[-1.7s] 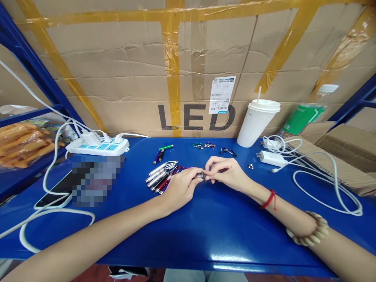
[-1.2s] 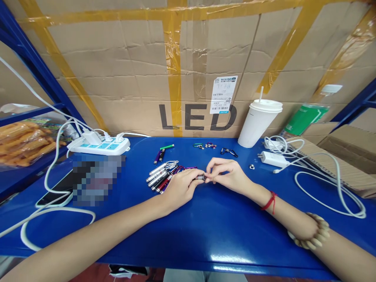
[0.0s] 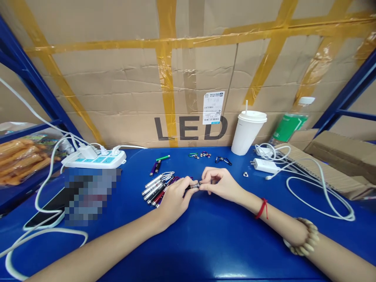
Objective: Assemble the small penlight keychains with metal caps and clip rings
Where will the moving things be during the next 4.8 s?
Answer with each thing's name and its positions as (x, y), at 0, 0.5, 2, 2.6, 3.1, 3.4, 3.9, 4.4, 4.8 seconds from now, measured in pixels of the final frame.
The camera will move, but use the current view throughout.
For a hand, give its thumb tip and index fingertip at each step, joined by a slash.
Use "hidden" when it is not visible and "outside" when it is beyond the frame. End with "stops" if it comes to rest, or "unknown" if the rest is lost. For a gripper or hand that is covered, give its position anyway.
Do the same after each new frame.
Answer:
left hand: (196, 187)/(195, 188) (197, 187)/(203, 184) (196, 187)/(204, 186) (195, 187)/(201, 187) (194, 184)/(198, 187) (195, 185)/(200, 184) (194, 188)/(195, 190) (193, 189)/(195, 192) (196, 187)/(203, 178)
right hand: (198, 190)/(206, 188) (199, 191)/(207, 187) (198, 193)/(209, 188) (197, 193)/(208, 190) (200, 185)/(197, 185) (202, 185)/(198, 186) (202, 188)/(200, 191) (197, 193)/(205, 192) (197, 187)/(206, 186)

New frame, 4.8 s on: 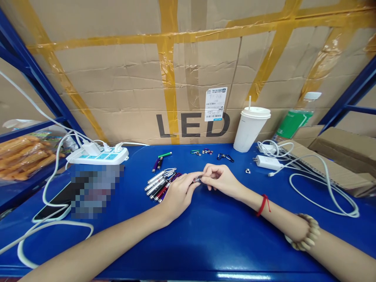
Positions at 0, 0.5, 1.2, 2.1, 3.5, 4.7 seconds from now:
left hand: (198, 183)/(205, 174) (197, 181)/(202, 178) (195, 178)/(200, 175) (198, 186)/(198, 191) (198, 181)/(204, 179) (197, 182)/(201, 181)
right hand: (199, 183)/(207, 182) (198, 183)/(208, 183) (201, 178)/(198, 175) (202, 189)/(209, 189) (200, 186)/(209, 184) (203, 184)/(204, 185)

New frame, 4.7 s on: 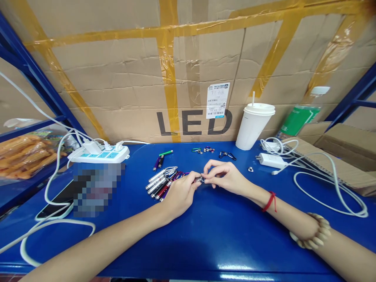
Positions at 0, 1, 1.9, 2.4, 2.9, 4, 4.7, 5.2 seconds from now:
left hand: (198, 180)/(202, 179) (200, 183)/(201, 183) (199, 178)/(203, 177) (197, 178)/(203, 176) (198, 181)/(205, 179) (200, 186)/(200, 187) (201, 187)/(199, 187) (197, 186)/(201, 180)
right hand: (205, 182)/(205, 184) (203, 185)/(211, 183) (202, 179)/(201, 171) (204, 179)/(202, 180) (205, 181)/(203, 183) (207, 186)/(206, 189) (201, 185)/(212, 189) (196, 179)/(211, 186)

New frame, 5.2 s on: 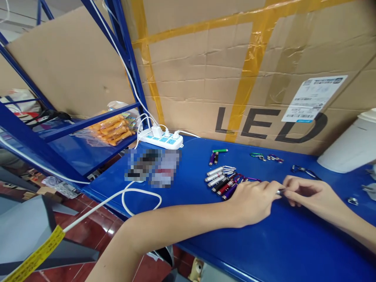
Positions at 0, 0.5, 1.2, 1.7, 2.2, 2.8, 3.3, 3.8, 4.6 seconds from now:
black penlight body: (277, 192) (272, 187) (272, 180) (279, 178) (255, 190) (258, 198) (260, 193) (261, 192) (259, 188)
metal cap with dark clip ring: (283, 192) (278, 187) (281, 179) (298, 179) (272, 191) (271, 198) (270, 193) (269, 191) (266, 188)
left hand: (280, 197)/(281, 191) (273, 191)/(271, 188) (278, 184)/(283, 177) (296, 183)/(297, 174) (262, 192)/(260, 197) (261, 199)/(259, 204) (260, 194)/(265, 193) (261, 194)/(271, 190) (257, 190)/(266, 186)
right hand: (280, 189)/(295, 203) (275, 187)/(277, 186) (287, 180)/(282, 183) (311, 181)/(302, 184) (284, 193)/(276, 197) (273, 201)/(277, 208) (268, 195)/(283, 205) (266, 191)/(279, 202) (283, 183)/(274, 166)

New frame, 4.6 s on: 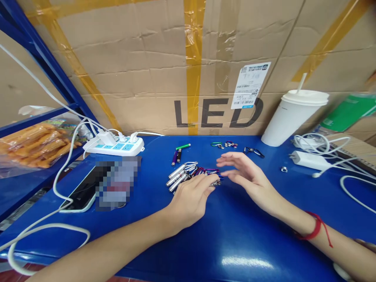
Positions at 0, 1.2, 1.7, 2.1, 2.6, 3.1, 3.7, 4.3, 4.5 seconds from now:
black penlight body: (213, 183) (209, 182) (212, 189) (211, 192) (210, 186) (205, 185) (207, 186) stops
metal cap with dark clip ring: (218, 183) (225, 179) (222, 189) (224, 192) (225, 185) (230, 177) (259, 151) stops
metal cap with dark clip ring: (246, 150) (246, 150) (246, 150) (246, 150) (246, 150) (246, 150) (246, 150) (245, 160) (237, 167)
left hand: (211, 187)/(219, 180) (209, 184)/(215, 177) (212, 190)/(218, 188) (212, 191)/(212, 194) (211, 187)/(215, 186) (213, 185)/(215, 171) (216, 187)/(217, 177) (216, 187)/(219, 180) (217, 188)/(219, 181)
right hand: (231, 174)/(222, 158) (225, 185)/(216, 180) (224, 189)/(225, 198) (218, 193)/(226, 198) (219, 188)/(229, 192) (223, 175)/(224, 175) (258, 153)/(253, 145) (247, 159)/(247, 162) (238, 167)/(241, 170)

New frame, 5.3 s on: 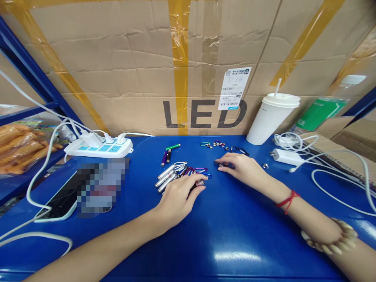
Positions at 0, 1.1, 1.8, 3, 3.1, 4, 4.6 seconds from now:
metal cap with dark clip ring: (221, 164) (208, 180) (206, 184) (205, 187) (205, 185) (206, 184) (206, 192)
left hand: (202, 186)/(207, 179) (201, 183)/(205, 177) (200, 184)/(206, 180) (203, 189)/(205, 186) (202, 187)/(208, 180) (200, 185)/(207, 179) (202, 192)/(201, 195)
right hand: (219, 166)/(215, 163) (208, 180)/(201, 170) (214, 185)/(209, 188) (206, 186)/(213, 191) (206, 186)/(212, 189) (210, 182)/(206, 188) (207, 189)/(211, 198)

